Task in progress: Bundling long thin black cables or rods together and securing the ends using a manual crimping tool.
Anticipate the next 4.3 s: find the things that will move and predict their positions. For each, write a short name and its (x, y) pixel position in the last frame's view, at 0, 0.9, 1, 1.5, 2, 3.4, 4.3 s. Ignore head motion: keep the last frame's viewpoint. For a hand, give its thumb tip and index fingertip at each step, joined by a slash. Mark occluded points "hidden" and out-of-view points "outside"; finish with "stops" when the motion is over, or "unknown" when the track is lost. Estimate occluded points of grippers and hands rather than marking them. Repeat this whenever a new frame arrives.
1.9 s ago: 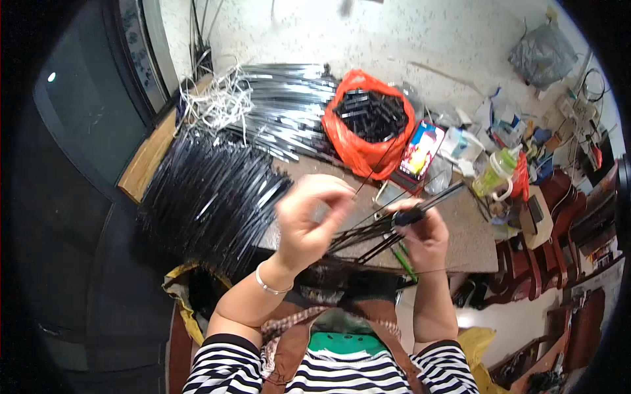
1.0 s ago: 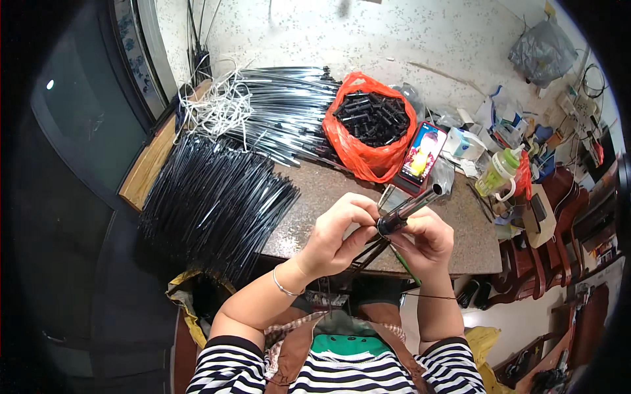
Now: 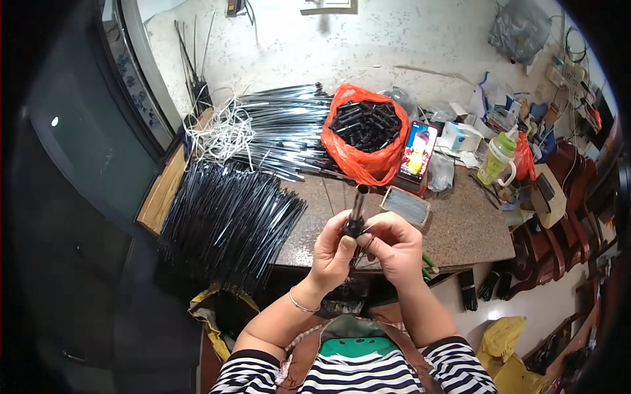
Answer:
assembled umbrella frame with black ribs: (352, 234) (370, 219) (374, 224) (319, 222) (288, 237) (267, 258) (277, 250)
green-handled crimping pliers: (426, 263) (426, 263) (426, 263) (426, 263) (379, 258) (363, 291) (361, 287)
left hand: (362, 253)/(361, 221) (386, 251)/(385, 226) (383, 243)/(380, 218) (348, 234)/(349, 221) (345, 280)/(325, 203) (337, 294)/(330, 240) (344, 261)/(328, 251)
right hand: (372, 247)/(374, 237) (380, 247)/(390, 226) (381, 251)/(388, 237) (420, 271)/(423, 249) (406, 302)/(409, 290) (373, 328)/(365, 325) (356, 320)/(348, 314)

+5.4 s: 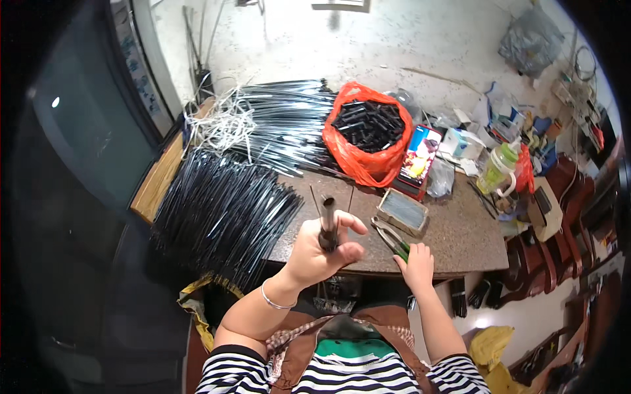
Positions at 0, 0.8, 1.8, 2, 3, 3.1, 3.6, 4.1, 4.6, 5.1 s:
assembled umbrella frame with black ribs: (328, 239) (485, 220) (464, 250) stops
bundle of thin black ribs: hidden hidden (282, 149) (393, 247) (332, 247) (339, 248) (370, 243) (337, 230) (250, 174) (319, 205)
left hand: (366, 264)/(366, 238) (254, 229)/(239, 213) (292, 181)/(283, 177) (382, 262)/(383, 241) (354, 313)/(348, 326) (353, 346)/(351, 343) (344, 289)/(341, 291) (323, 184)/(334, 177) (245, 135)/(255, 124) (320, 189)/(336, 187)
right hand: (403, 267)/(417, 257) (481, 247)/(491, 222) (418, 263)/(414, 252) (390, 266)/(413, 215) (355, 286)/(352, 304) (358, 289)/(346, 306) (386, 296)/(377, 311) (382, 317)/(374, 328) (391, 306)/(380, 314) (346, 315)/(346, 322)

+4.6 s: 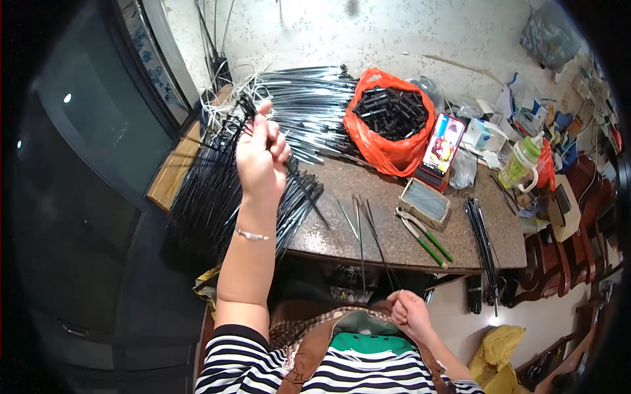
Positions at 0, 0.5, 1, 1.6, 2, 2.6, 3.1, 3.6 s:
bundle of thin black ribs: (271, 163) (341, 195) (375, 214) (385, 198) (382, 241) (371, 222) (367, 223) (369, 217)
left hand: (267, 124)/(276, 112) (343, 179)/(359, 178) (382, 217)/(392, 210) (397, 220)/(406, 214) (400, 306)/(405, 304) (375, 256)/(378, 242) (383, 247)/(388, 242) (380, 230)/(387, 223)
right hand: (409, 301)/(397, 309) (363, 307)/(362, 314) (417, 229)/(425, 224) (415, 214)/(427, 188) (383, 209)/(383, 222) (387, 200)/(387, 201) (386, 228)/(397, 190) (387, 229)/(401, 203)

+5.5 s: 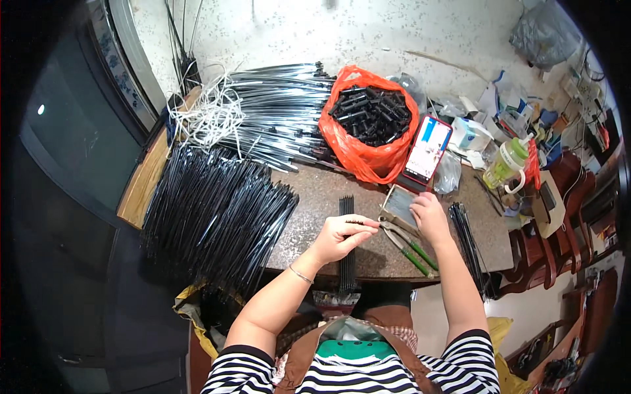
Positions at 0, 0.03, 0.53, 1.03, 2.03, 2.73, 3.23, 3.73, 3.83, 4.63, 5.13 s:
bundle of thin black ribs: (347, 243) (349, 242) (352, 236) (346, 238) (354, 258) (364, 278) (338, 298) (332, 287) (333, 285) (327, 295) (327, 300)
short thin silver wire: hidden hidden (377, 220) (365, 227) (367, 280) (375, 304) (324, 338) (309, 339) (311, 337) (308, 341) (307, 343)
short thin silver wire: hidden hidden hidden hidden hidden hidden hidden (372, 244) (368, 240) (385, 258) (369, 258)
left hand: (375, 242)/(382, 239) (376, 241)/(383, 238) (377, 242)/(383, 238) (376, 247)/(379, 244) (365, 283)/(383, 274) (374, 324)/(387, 288) (348, 314)/(360, 292) (349, 311)/(355, 282) (350, 307)/(355, 281) (339, 298)/(353, 288) (341, 313)/(354, 292)
right hand: (417, 220)/(417, 216) (416, 220)/(415, 215) (394, 240)/(388, 230) (389, 250)/(380, 237) (358, 249)/(347, 233) (370, 256)/(361, 241) (422, 219)/(425, 219) (385, 262)/(382, 255) (379, 261)/(377, 254) (400, 270)/(396, 264) (387, 272)/(383, 265)

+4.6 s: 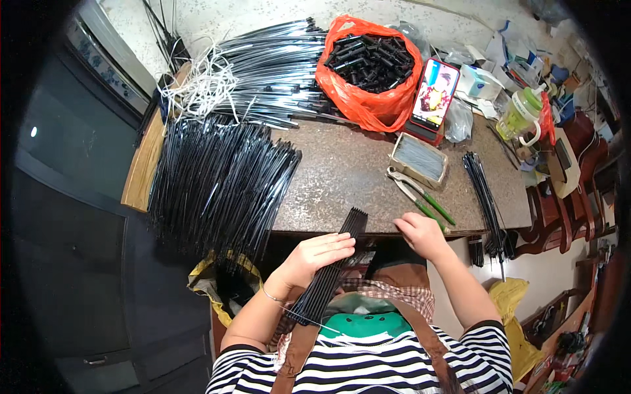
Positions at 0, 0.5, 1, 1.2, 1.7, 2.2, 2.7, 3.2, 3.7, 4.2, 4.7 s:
bundle of thin black ribs: (329, 268) (329, 273) (330, 273) (331, 269) (399, 183) (398, 153) (417, 162) (416, 156) (435, 143) (435, 211) (442, 204)
metal shaft with black notched cap: hidden hidden hidden hidden hidden hidden (203, 39) (263, 89) (183, 20) (139, 108) (146, 147)
tangle of white strings: (201, 89) (201, 89) (201, 89) (201, 89) (201, 89) (201, 89) (201, 89) (201, 89) (194, 81) (194, 104) (180, 103)
short thin silver wire: (311, 320) (309, 322) (310, 318) (319, 300) hidden hidden hidden hidden hidden hidden hidden
short thin silver wire: (393, 225) (376, 225) (365, 217) hidden hidden hidden hidden hidden (423, 84) (444, 144) (438, 136)
left hand: (343, 271)/(358, 259) (346, 287)/(359, 264) (345, 293)/(359, 267) (344, 299)/(355, 279) (400, 212)/(395, 201) (281, 86)/(275, 98) (204, 50)/(213, 61) (284, 104)/(271, 104) (180, 30)/(190, 36) (137, 114)/(140, 111) (147, 154)/(148, 142)
right hand: (411, 238)/(406, 231) (397, 241)/(391, 233) (384, 235)/(379, 229) (374, 258)/(368, 252) (405, 201)/(392, 144) (442, 168)/(421, 131) (473, 139)/(458, 105) (459, 148)/(447, 117) (468, 125)/(451, 99) (480, 193)/(467, 154) (493, 183)/(477, 147)

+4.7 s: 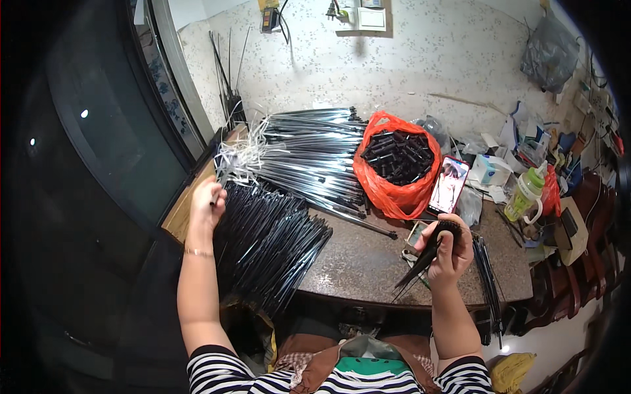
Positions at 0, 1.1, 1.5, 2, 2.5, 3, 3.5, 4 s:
bundle of thin black ribs: (426, 256) (429, 261) (431, 264) (410, 278) (422, 278) (394, 304) (394, 301) (390, 294)
metal shaft with black notched cap: (221, 187) (180, 201) (160, 202) (251, 197) (341, 246) (375, 302) stops
short thin silver wire: (426, 220) (428, 224) (432, 231) (429, 233) (427, 236) (414, 265) (404, 265) (405, 255)
left hand: (222, 193)/(222, 184) (157, 235)/(162, 225) (155, 277)/(161, 274) (227, 159)/(223, 128) (343, 209)/(355, 181) (379, 290)/(376, 257) (385, 301)/(380, 272) (392, 294)/(381, 263)
right hand: (454, 244)/(449, 225) (462, 249)/(454, 226) (463, 255)/(455, 233) (439, 261)/(439, 240) (453, 267)/(446, 241) (406, 286)/(402, 258) (403, 288)/(403, 261) (402, 278)/(405, 250)

